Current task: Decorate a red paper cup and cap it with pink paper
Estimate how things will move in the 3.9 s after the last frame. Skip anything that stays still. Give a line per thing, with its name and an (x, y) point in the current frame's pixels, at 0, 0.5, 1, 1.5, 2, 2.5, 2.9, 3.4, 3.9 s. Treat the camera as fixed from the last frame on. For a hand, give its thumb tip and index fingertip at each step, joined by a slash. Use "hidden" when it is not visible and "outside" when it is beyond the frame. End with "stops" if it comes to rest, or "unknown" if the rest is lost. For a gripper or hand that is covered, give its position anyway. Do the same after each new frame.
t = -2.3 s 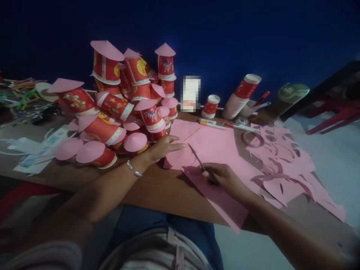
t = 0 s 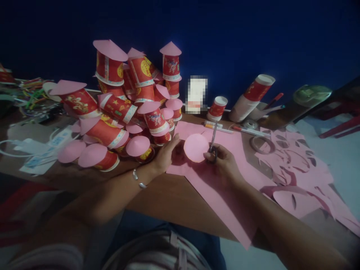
black-handled scissors: (213, 144) (206, 148) (205, 150) (201, 153) (201, 154) (201, 154) (201, 154) (201, 154) (205, 148)
pink paper circle: (196, 148) (191, 166) (187, 150) (182, 147) (182, 146) (182, 146) (182, 146) (182, 146) (184, 142)
left hand: (181, 135)/(187, 147) (196, 164)/(193, 161) (184, 145)/(185, 140) (181, 143)/(182, 136) (182, 143)/(183, 137) (182, 143)/(183, 137) (182, 143)/(183, 139) (182, 143)/(183, 138) (183, 141)/(184, 135)
right hand: (205, 154)/(206, 145) (200, 160)/(199, 149) (202, 158)/(200, 153) (200, 162)/(196, 161) (200, 163)/(194, 157) (200, 163)/(194, 158) (201, 163)/(194, 159) (201, 162)/(196, 162) (203, 155)/(198, 153)

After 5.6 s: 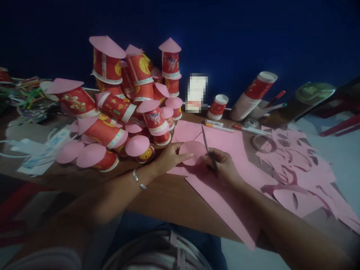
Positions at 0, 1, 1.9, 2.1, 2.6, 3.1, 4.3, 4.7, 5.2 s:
black-handled scissors: (208, 149) (201, 155) (213, 143) (212, 144) (218, 142) (220, 142) (204, 151) (200, 155) (199, 156)
pink paper circle: (193, 153) (182, 142) (195, 149) (195, 158) (198, 151) (199, 149) (185, 139) stops
left hand: (196, 154)/(193, 150) (182, 136)/(182, 133) (182, 150)/(196, 151) (182, 151)/(197, 153) (185, 143)/(188, 140) (191, 158)/(195, 143) (185, 140)/(181, 141) stops
right hand: (201, 158)/(203, 158) (198, 164)/(198, 159) (207, 152)/(207, 148) (205, 153)/(207, 149) (207, 152)/(212, 146) (207, 151)/(213, 145) (201, 162)/(200, 154) (200, 164)/(196, 160) (200, 166)/(195, 160)

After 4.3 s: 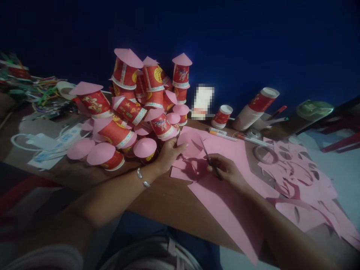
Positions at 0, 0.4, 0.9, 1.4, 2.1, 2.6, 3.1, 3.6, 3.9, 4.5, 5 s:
black-handled scissors: (208, 157) (204, 161) (204, 161) (204, 162) (204, 162) (204, 161) (205, 163) (219, 155) (221, 157) (217, 158) (215, 156)
pink paper circle: (191, 144) (190, 144) (190, 144) (191, 144) (191, 144) (190, 144) (189, 146) (192, 146) (191, 149) (194, 151) (198, 151)
left hand: (191, 145)/(186, 146) (191, 145)/(186, 146) (190, 144)/(187, 146) (191, 144)/(187, 145) (190, 144)/(188, 145) (190, 144)/(188, 144) (189, 143)/(186, 144) (190, 145)/(186, 148) (192, 148)/(191, 141) (194, 151)/(194, 150) (199, 156)/(192, 156)
right hand: (205, 168)/(204, 160) (205, 170)/(200, 166) (204, 171)/(199, 165) (205, 170)/(199, 165) (205, 170)/(199, 165) (204, 170)/(199, 165) (206, 170)/(200, 166) (222, 160)/(218, 154) (228, 162)/(222, 154) (221, 162)/(213, 160) (214, 154)/(209, 154)

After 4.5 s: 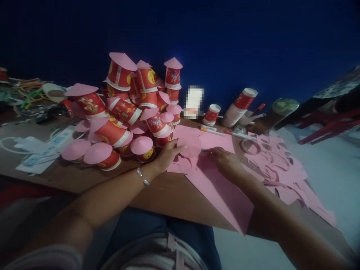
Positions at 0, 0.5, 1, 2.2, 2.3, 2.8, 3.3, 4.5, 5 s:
pink paper circle: (188, 146) (192, 146) (187, 155) (192, 155) (192, 156) (191, 156) (191, 158) (187, 148) (182, 143)
large pink paper sheet: (219, 175) (219, 175) (219, 175) (219, 175) (219, 175) (219, 175) (219, 175) (219, 175) (220, 165)
left hand: (188, 146)/(188, 145) (193, 150)/(186, 151) (191, 147)/(183, 152) (195, 153)/(191, 154) (195, 154)/(192, 155) (198, 158)/(195, 156) (196, 160)/(192, 158) (185, 142)/(181, 144) (180, 137)/(178, 139)
right hand: (213, 156)/(206, 155) (206, 148)/(201, 148) (195, 155)/(196, 158) (200, 150)/(200, 144) (199, 150)/(200, 145) (199, 151)/(199, 145) (198, 152)/(198, 148) (197, 157)/(194, 150) (205, 189)/(201, 184)

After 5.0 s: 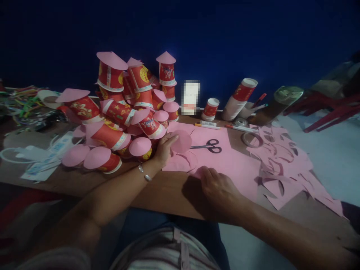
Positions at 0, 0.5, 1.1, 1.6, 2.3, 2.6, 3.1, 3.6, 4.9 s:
black-handled scissors: (206, 146) (206, 146) (214, 146) (222, 152) stops
pink paper circle: (181, 142) (182, 143) (186, 147) (190, 154) (186, 152) (189, 156) stops
large pink paper sheet: (219, 162) (216, 162) (213, 167) stops
white glue stick: (208, 123) (208, 123) (208, 123) (208, 123) (205, 117) (193, 145) (203, 141) (199, 142) (199, 146)
left hand: (178, 136)/(177, 137) (181, 137)/(177, 139) (187, 141)/(183, 146) (192, 156)/(194, 148) (186, 148)/(189, 141) (189, 148)/(190, 138) (187, 145)/(187, 141) (189, 150)/(189, 135) (192, 153)/(191, 142)
right hand: (207, 186)/(202, 181) (204, 192)/(202, 186) (219, 150)/(216, 151) (214, 130)/(213, 130) (210, 121)/(208, 117) (198, 147)/(194, 145) (205, 142)/(203, 140) (204, 143)/(197, 142) (203, 147)/(202, 143)

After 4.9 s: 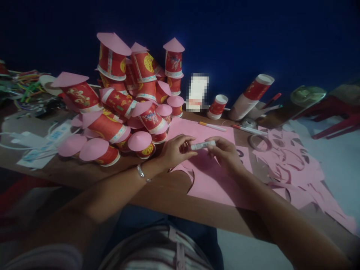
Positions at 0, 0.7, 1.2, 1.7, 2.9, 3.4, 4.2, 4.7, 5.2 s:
white glue stick: (203, 146) (212, 141) (205, 149) (195, 151) (202, 148) (199, 151) (200, 148) (196, 151) (203, 146)
left hand: (195, 152)/(195, 140) (185, 146)/(189, 146) (182, 150)/(188, 148) stops
right hand: (207, 146)/(207, 142) (216, 137)/(214, 139) (204, 148)/(204, 149) (193, 153)/(193, 152) (198, 148)/(198, 148) (196, 151)/(195, 151) (197, 147)/(197, 148) (193, 152)/(193, 152) (200, 147)/(200, 147)

